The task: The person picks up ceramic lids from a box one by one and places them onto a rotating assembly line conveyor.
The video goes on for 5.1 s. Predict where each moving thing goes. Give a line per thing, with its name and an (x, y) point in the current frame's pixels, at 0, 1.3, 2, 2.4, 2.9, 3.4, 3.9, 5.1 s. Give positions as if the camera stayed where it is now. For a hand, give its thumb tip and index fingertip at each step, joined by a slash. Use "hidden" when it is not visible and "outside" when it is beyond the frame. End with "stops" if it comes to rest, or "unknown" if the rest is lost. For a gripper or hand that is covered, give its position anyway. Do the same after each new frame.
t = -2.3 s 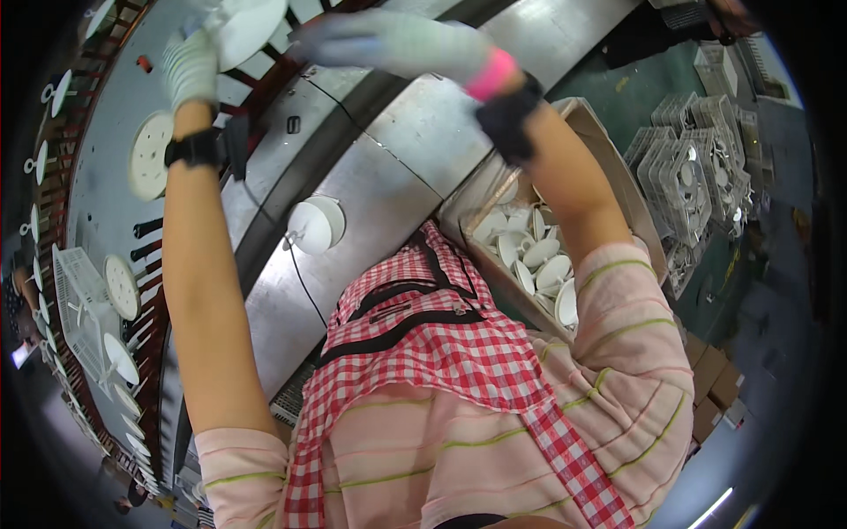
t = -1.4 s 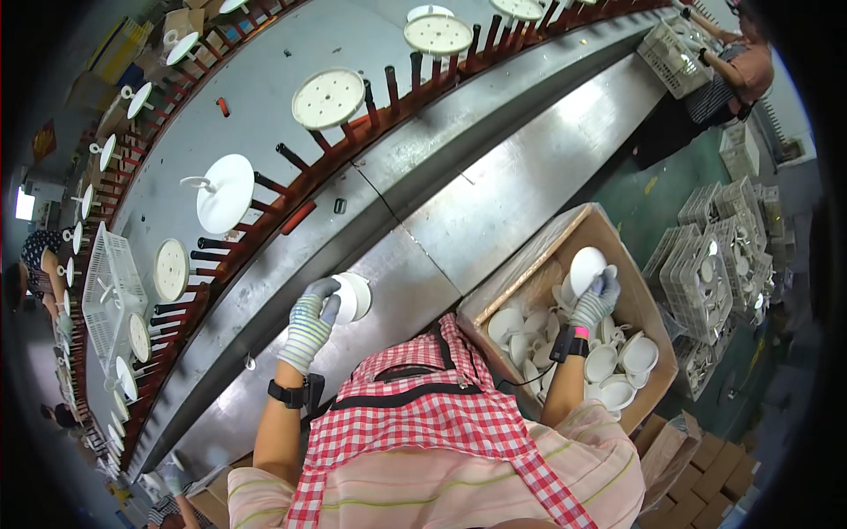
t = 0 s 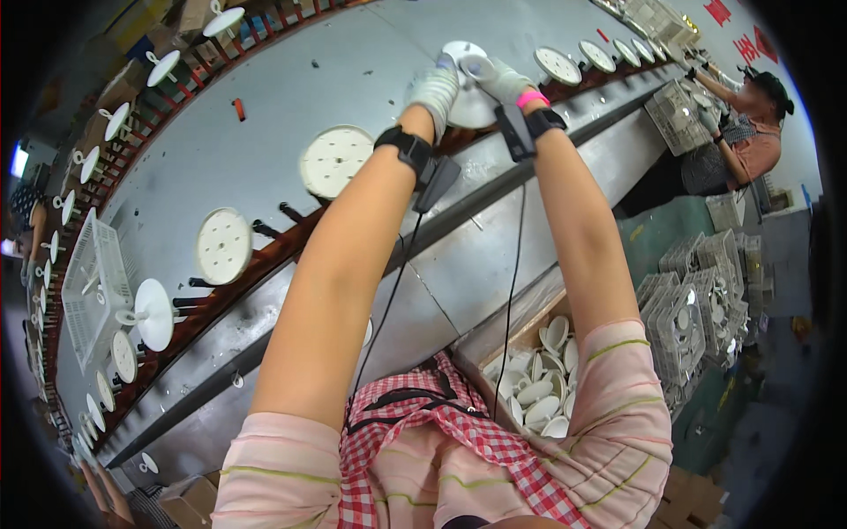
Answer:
cardboard box of lids: (529, 364) (529, 347) (523, 359) (569, 296) (605, 209) (611, 196) (601, 114) (601, 114)
white lid with ring handle: (470, 99) outside stops
white lid with ring handle: hidden hidden hidden hidden hidden hidden (538, 137) outside
left hand: (448, 55)/(437, 71) (403, 307)/(402, 302) (542, 405)/(555, 405) (575, 175)/(593, 179) (503, 139)/(513, 130) (507, 154)/(510, 140) (518, 127)/(527, 120) (377, 17)/(373, 14)
right hand: (462, 75)/(459, 64) (506, 415)/(514, 414) (588, 400)/(606, 391) (618, 340)/(631, 329) (632, 224)/(629, 218) (576, 198)/(578, 179) (561, 128)/(565, 121) (384, 2)/(388, 9)

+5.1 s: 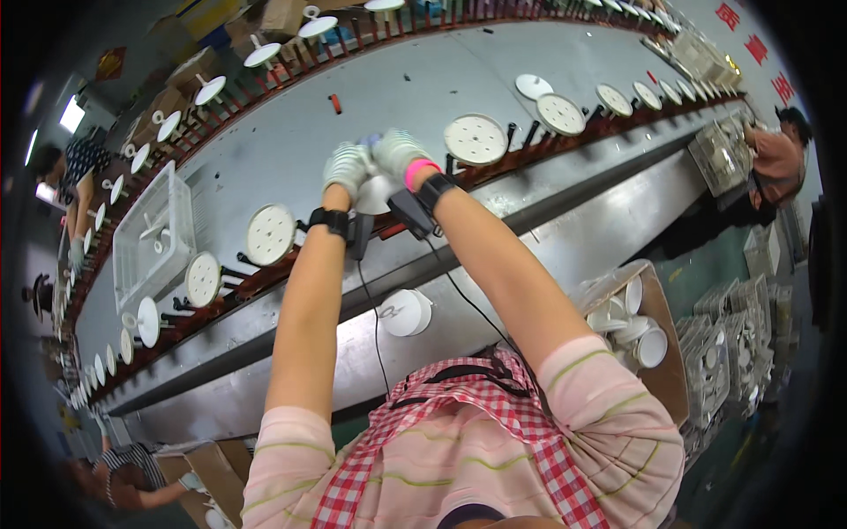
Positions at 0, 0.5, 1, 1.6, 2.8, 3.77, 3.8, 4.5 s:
white lid with ring handle: (377, 189) (268, 201) (127, 345) stops
white lid with ring handle: hidden hidden hidden (551, 256) (376, 165) (160, 352) stops
white lid with ring handle: hidden hidden hidden hidden hidden (589, 303) (578, 301) (519, 117)
left hand: (369, 163)/(363, 152) (251, 193)/(244, 187) (245, 269)/(242, 264) (525, 238)/(518, 217) (338, 129)/(334, 119) (448, 288)/(445, 258) (479, 308)/(482, 273) (485, 149)/(479, 124)
right hand: (370, 143)/(379, 144) (396, 249)/(396, 230) (614, 319)/(609, 319) (547, 263)/(556, 224) (396, 124)/(394, 121) (615, 308)/(616, 294) (607, 305)/(608, 290) (526, 107)/(530, 95)

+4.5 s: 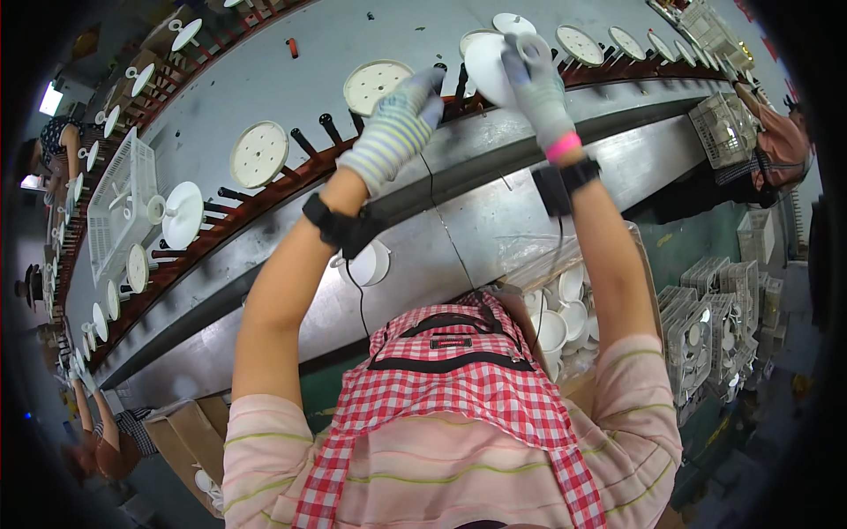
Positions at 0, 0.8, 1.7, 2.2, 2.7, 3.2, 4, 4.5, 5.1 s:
white lid with ring handle: (496, 69) (397, 95) (254, 178) (225, 193) (222, 190) (173, 224) (119, 294) stops
white lid with ring handle: hidden hidden hidden hidden hidden hidden (542, 236) (355, 121) (297, 160)
left hand: (447, 100)/(444, 74) (402, 31)/(392, 38) (282, 87)/(328, 104) (285, 137)/(282, 128) (195, 194)/(199, 187) (189, 221)/(171, 226) (460, 242)/(461, 205) (354, 84)/(336, 81) (314, 100)/(299, 104)
right hand: (503, 58)/(512, 47) (405, 39)/(405, 31) (310, 125)/(304, 105) (256, 125)/(277, 117) (288, 209)/(285, 186) (562, 280)/(570, 285) (577, 249)/(565, 229) (371, 95)/(371, 67) (313, 107)/(322, 86)

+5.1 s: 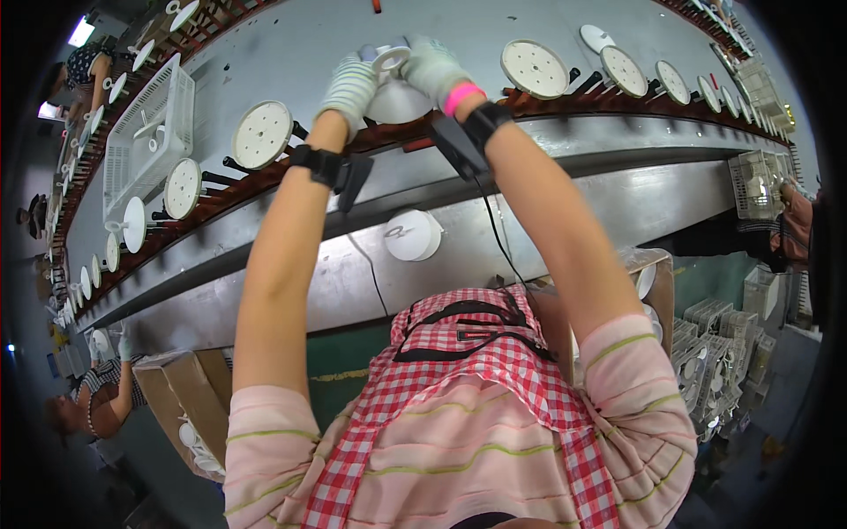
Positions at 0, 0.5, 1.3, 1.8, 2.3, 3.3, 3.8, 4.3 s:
white lid with ring handle: (394, 93) (341, 94) (264, 95) stops
white lid with ring handle: hidden hidden hidden (663, 141) (532, 54) (379, 34) (172, 125) (172, 125)
left hand: (389, 51)/(368, 53) (291, 99)/(286, 81) (325, 157)/(312, 146) (557, 110)/(547, 97) (476, 21)/(462, 29) (327, 52)/(307, 41) (459, 179)/(465, 165) (531, 195)/(550, 170)
right hand: (390, 56)/(402, 39) (337, 102)/(341, 92) (639, 285)/(646, 287) (576, 163)/(599, 121) (494, 49)/(508, 36) (605, 248)/(611, 246) (611, 289)/(615, 283) (583, 228)/(594, 201)

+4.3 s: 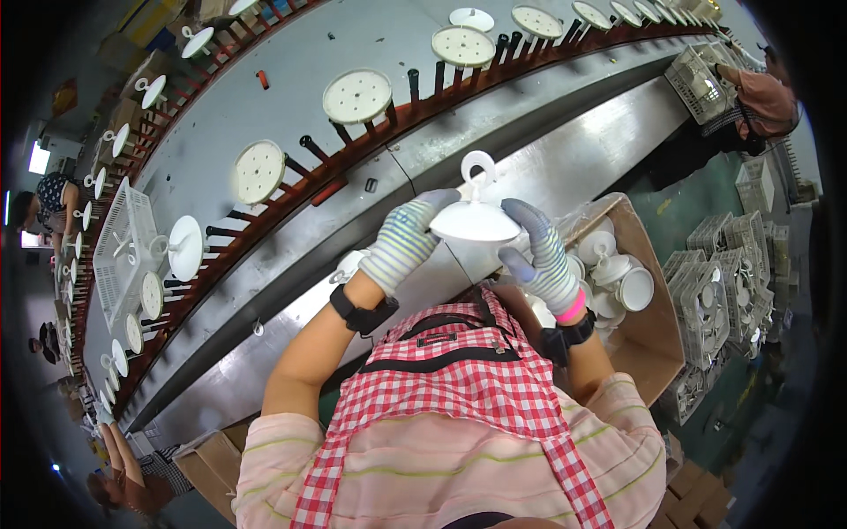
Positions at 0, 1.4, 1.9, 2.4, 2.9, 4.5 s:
white lid with ring handle: (474, 218) (314, 153) (260, 173) (224, 240) stops
white lid with ring handle: hidden hidden hidden hidden (568, 266) (353, 146)
left hand: (452, 223)/(460, 190) (308, 128)/(303, 116) (231, 187)/(211, 179) (252, 267)/(231, 260) (278, 279)/(267, 271) (330, 117)/(330, 112)
right hand: (511, 236)/(512, 205) (312, 109)/(322, 103) (582, 237)/(586, 233) (595, 276)/(602, 271) (585, 264)/(581, 265) (336, 98)/(345, 93)

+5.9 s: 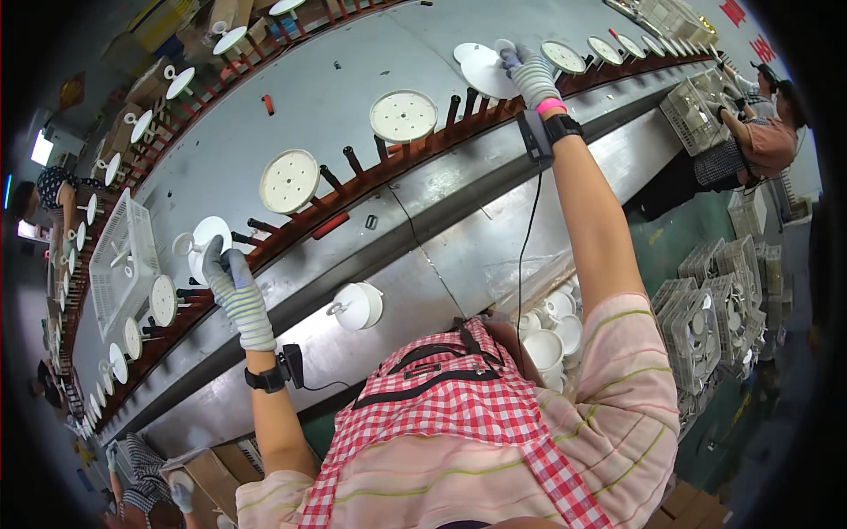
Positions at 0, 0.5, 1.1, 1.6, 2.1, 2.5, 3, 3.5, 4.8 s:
white lid with ring handle: (492, 73) (333, 108) (334, 120) (316, 136) (202, 263) stops
white lid with ring handle: hidden hidden hidden hidden (554, 235) (432, 236) (465, 89) (416, 96) (295, 152)
left hand: (233, 245)/(218, 233) (365, 73)/(365, 77) (342, 106)/(338, 92) (291, 136)/(277, 128) (373, 218)/(365, 192) (419, 236)/(429, 217) (383, 210)/(372, 179) (386, 121)/(384, 112) (295, 155)/(283, 146)
right hand: (503, 46)/(509, 52) (388, 83)/(387, 71) (353, 98)/(358, 93) (564, 250)/(575, 247) (561, 243)/(572, 231) (479, 239)/(464, 232) (467, 78)/(474, 77) (420, 91)/(430, 83) (576, 271)/(589, 274)

